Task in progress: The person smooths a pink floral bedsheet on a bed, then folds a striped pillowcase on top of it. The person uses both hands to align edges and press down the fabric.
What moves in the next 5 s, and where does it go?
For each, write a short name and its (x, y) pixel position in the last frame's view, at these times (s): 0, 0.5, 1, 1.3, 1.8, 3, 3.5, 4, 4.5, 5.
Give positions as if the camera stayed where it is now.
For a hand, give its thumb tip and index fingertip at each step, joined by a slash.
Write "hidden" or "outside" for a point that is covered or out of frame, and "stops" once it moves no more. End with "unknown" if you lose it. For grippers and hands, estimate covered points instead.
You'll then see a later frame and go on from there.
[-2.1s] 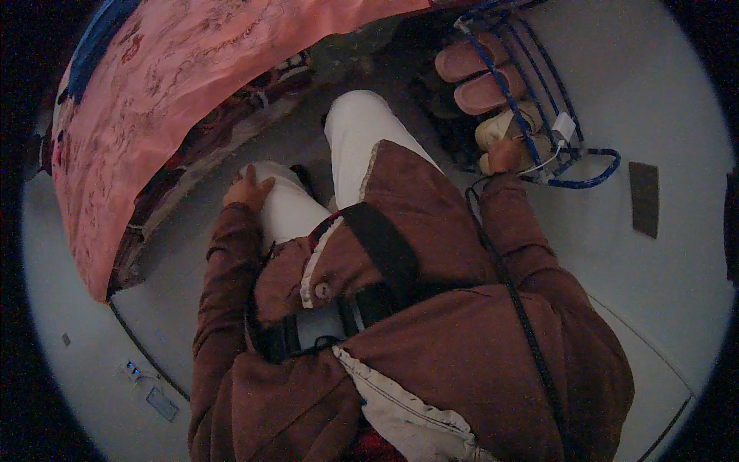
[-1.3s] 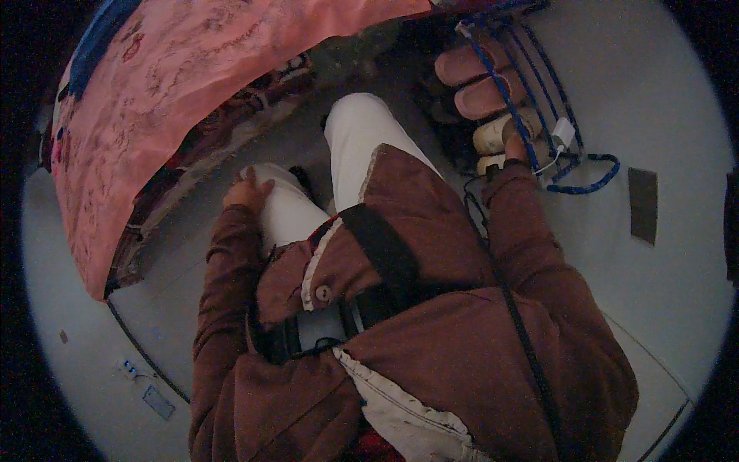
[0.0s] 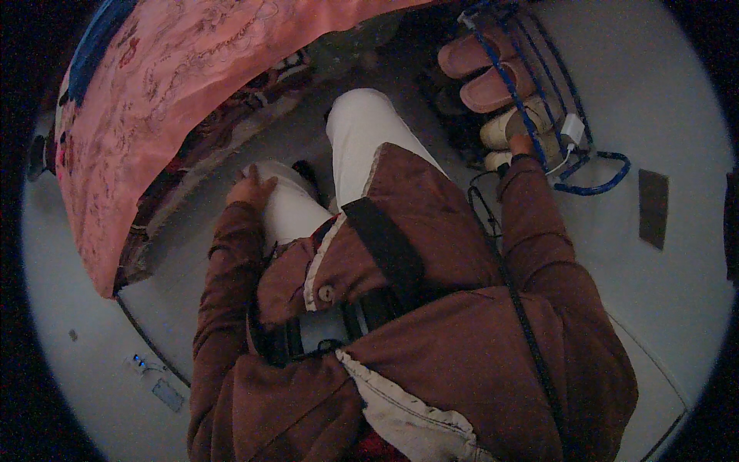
pink floral bedsheet: (164, 75) (164, 75) (164, 75) (164, 75) (164, 75) (164, 75) (164, 75) (164, 75) (164, 75) (169, 52)
left hand: (275, 180)/(253, 165) (275, 176)/(254, 160) (278, 172)/(255, 156) (276, 170)/(254, 154) (276, 170)/(255, 152) (241, 134)/(236, 133) (241, 58)/(237, 57) (249, 50)/(243, 46) (259, 49)/(253, 41) (278, 65)/(273, 53)
right hand: (510, 135)/(517, 140) (509, 135)/(518, 141) (519, 129)/(524, 137) (518, 129)/(524, 136) (518, 130)/(525, 137) (521, 140)/(527, 142) (524, 143)/(527, 146) (527, 147)/(531, 150) (530, 150)/(534, 152) (533, 148)/(538, 150)

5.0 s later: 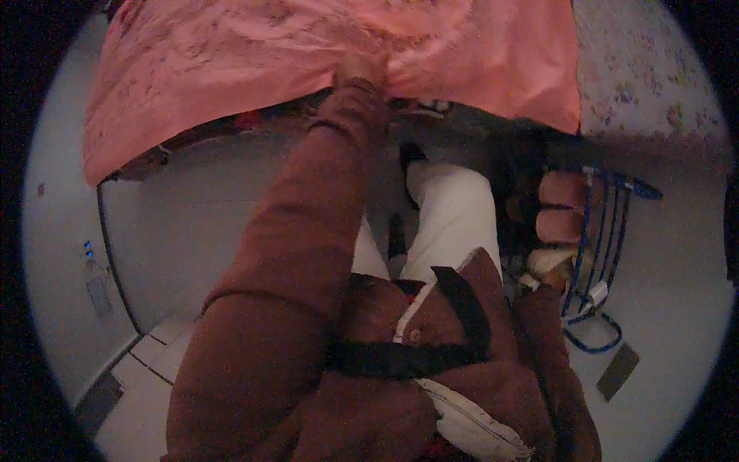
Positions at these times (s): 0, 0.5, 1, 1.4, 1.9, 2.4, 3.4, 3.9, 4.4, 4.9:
pink floral bedsheet: (335, 29) (218, 18) (124, 33) hidden (144, 16) outside outside outside outside outside
left hand: (378, 73)/(379, 57) (363, 88)/(354, 81) (324, 63)/(292, 31) (330, 64)/(295, 37) (312, 69)/(290, 47) (325, 78)/(283, 52) (247, 36)/(229, 33) (319, 45)/(287, 16) (344, 64)/(323, 31) (354, 78)/(359, 53)
right hand: (548, 258)/(551, 260) (549, 252)/(554, 255) (539, 223)/(552, 214) (391, 87)/(393, 56) (301, 53)/(300, 28) (412, 39)/(430, 13) (456, 51)/(475, 26) (460, 47)/(480, 24) stops

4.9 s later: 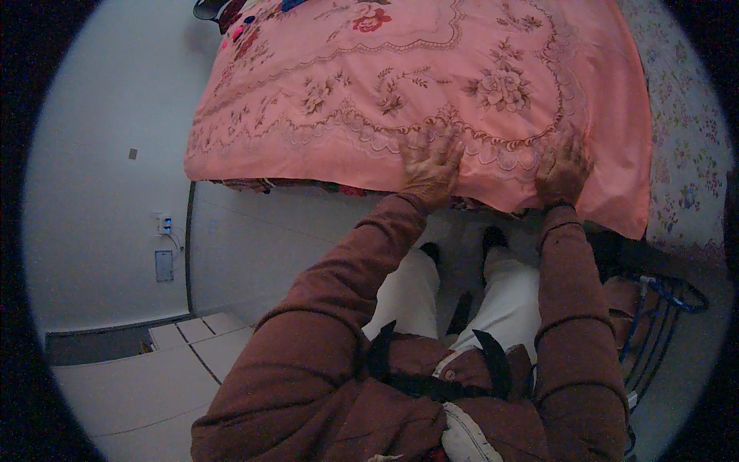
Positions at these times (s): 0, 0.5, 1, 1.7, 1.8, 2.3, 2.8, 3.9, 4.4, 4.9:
pink floral bedsheet: (388, 69) (388, 71) (387, 70) (395, 66) (396, 69) (388, 60) (381, 64) (368, 43) (388, 36) (396, 34)
left hand: (453, 169)/(459, 146) (454, 177)/(458, 156) (432, 125)/(410, 84) (450, 146)/(429, 111) (447, 145)/(427, 112) (449, 148)/(430, 115) (402, 136)/(381, 113) (384, 160)/(356, 141) (371, 161)/(349, 144) (420, 128)/(392, 105)
right hand: (551, 149)/(567, 129) (550, 150)/(569, 130) (552, 151)/(570, 130) (530, 143)/(545, 121) (489, 141)/(499, 118) (522, 158)/(535, 132) (539, 151)/(554, 126) (535, 149)/(559, 122) (523, 158)/(541, 141) (528, 152)/(548, 130)

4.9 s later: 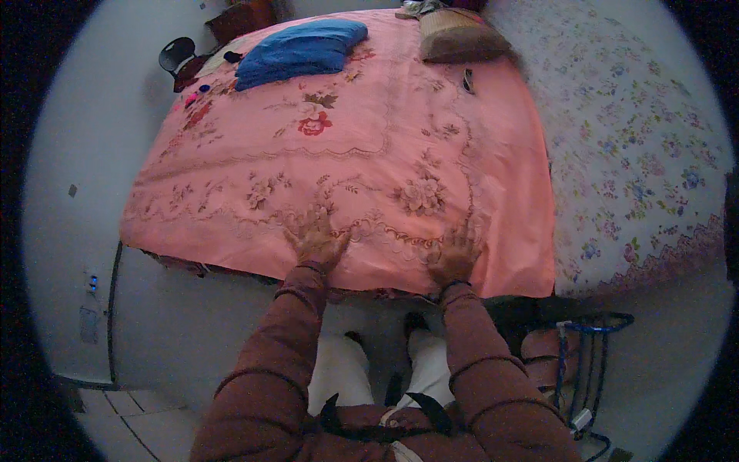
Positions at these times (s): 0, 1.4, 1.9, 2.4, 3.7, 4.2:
pink floral bedsheet: (329, 144) (319, 173) (339, 176) (371, 176) (329, 192) (347, 204)
left hand: (342, 230)/(319, 208) (349, 237)/(329, 215) (344, 235)/(325, 215) (341, 235)/(322, 212) (337, 252)/(324, 229) (342, 267)/(312, 244)
right hand: (435, 244)/(452, 223) (430, 242)/(445, 214) (470, 252)/(479, 234) (467, 252)/(478, 234) (478, 256)/(479, 244) (478, 253)/(479, 244)

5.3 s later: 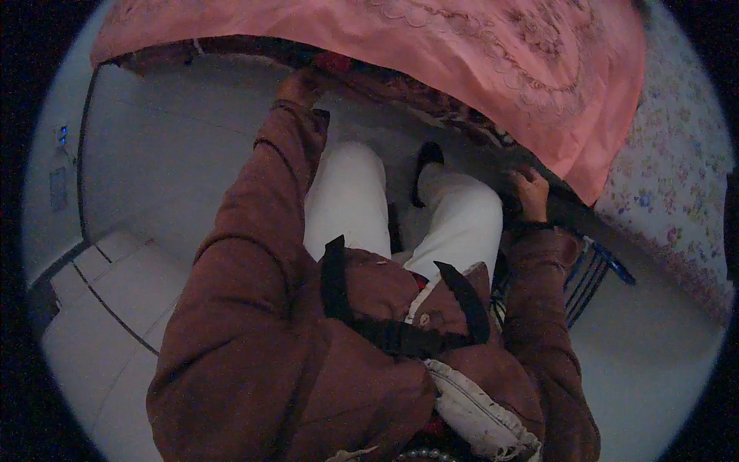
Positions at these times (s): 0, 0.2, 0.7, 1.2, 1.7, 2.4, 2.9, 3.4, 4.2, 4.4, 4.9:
pink floral bedsheet: (485, 40) (485, 40) (485, 40) outside outside outside outside outside outside outside outside
dark striped blanket: (260, 49) (260, 49) (237, 46) (204, 48) (204, 48) (204, 48) (204, 48) (186, 49) (143, 34) (144, 33) (178, 40)
left hand: (309, 65)/(316, 65) (320, 73)/(317, 71) (298, 61)/(302, 62) outside (328, 0)/outside (326, 34)/(285, 3) (269, 70)/(247, 49) (162, 68)/(174, 64) (142, 22)/(146, 24) (145, 22)/(149, 22) (170, 53)/(178, 45)
right hand: (517, 169)/(519, 165) (501, 149)/(503, 142) (520, 147)/(522, 139) (517, 142)/(518, 137) (503, 152)/(512, 144) outside (225, 18)/outside (243, 14)/outside (245, 2)/outside outside (253, 4)/outside

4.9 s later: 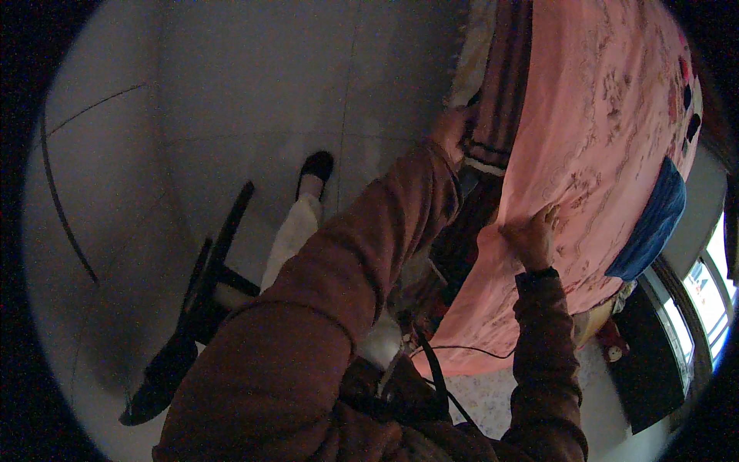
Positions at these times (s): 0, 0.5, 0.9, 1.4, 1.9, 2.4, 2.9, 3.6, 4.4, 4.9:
pink floral bedsheet: (606, 150) (605, 151) (606, 149) (604, 157) (602, 157) (598, 163) (607, 138) (614, 101) (601, 34) (607, 21)
dark striped blanket: (497, 127) (497, 128) (499, 129) (491, 131) (487, 126) (468, 141) (443, 158) (459, 103) (474, 44) (491, 26)
left hand: (484, 114)/(491, 113) (485, 117)/(487, 98) (479, 115)/(484, 99) (478, 138)/(475, 132) (493, 75)/(484, 79) (466, 92)/(457, 90) (517, 30)/(496, 26) (533, 52)/(514, 55) outside outside
right hand: (503, 227)/(551, 203) (502, 228)/(552, 202) (502, 228)/(552, 202) (497, 226)/(544, 207) (492, 232)/(540, 209) (488, 232)/(532, 213) (480, 227)/(524, 215) (563, 85)/(584, 84) (545, 61)/(555, 53) (545, 89)/(548, 82)

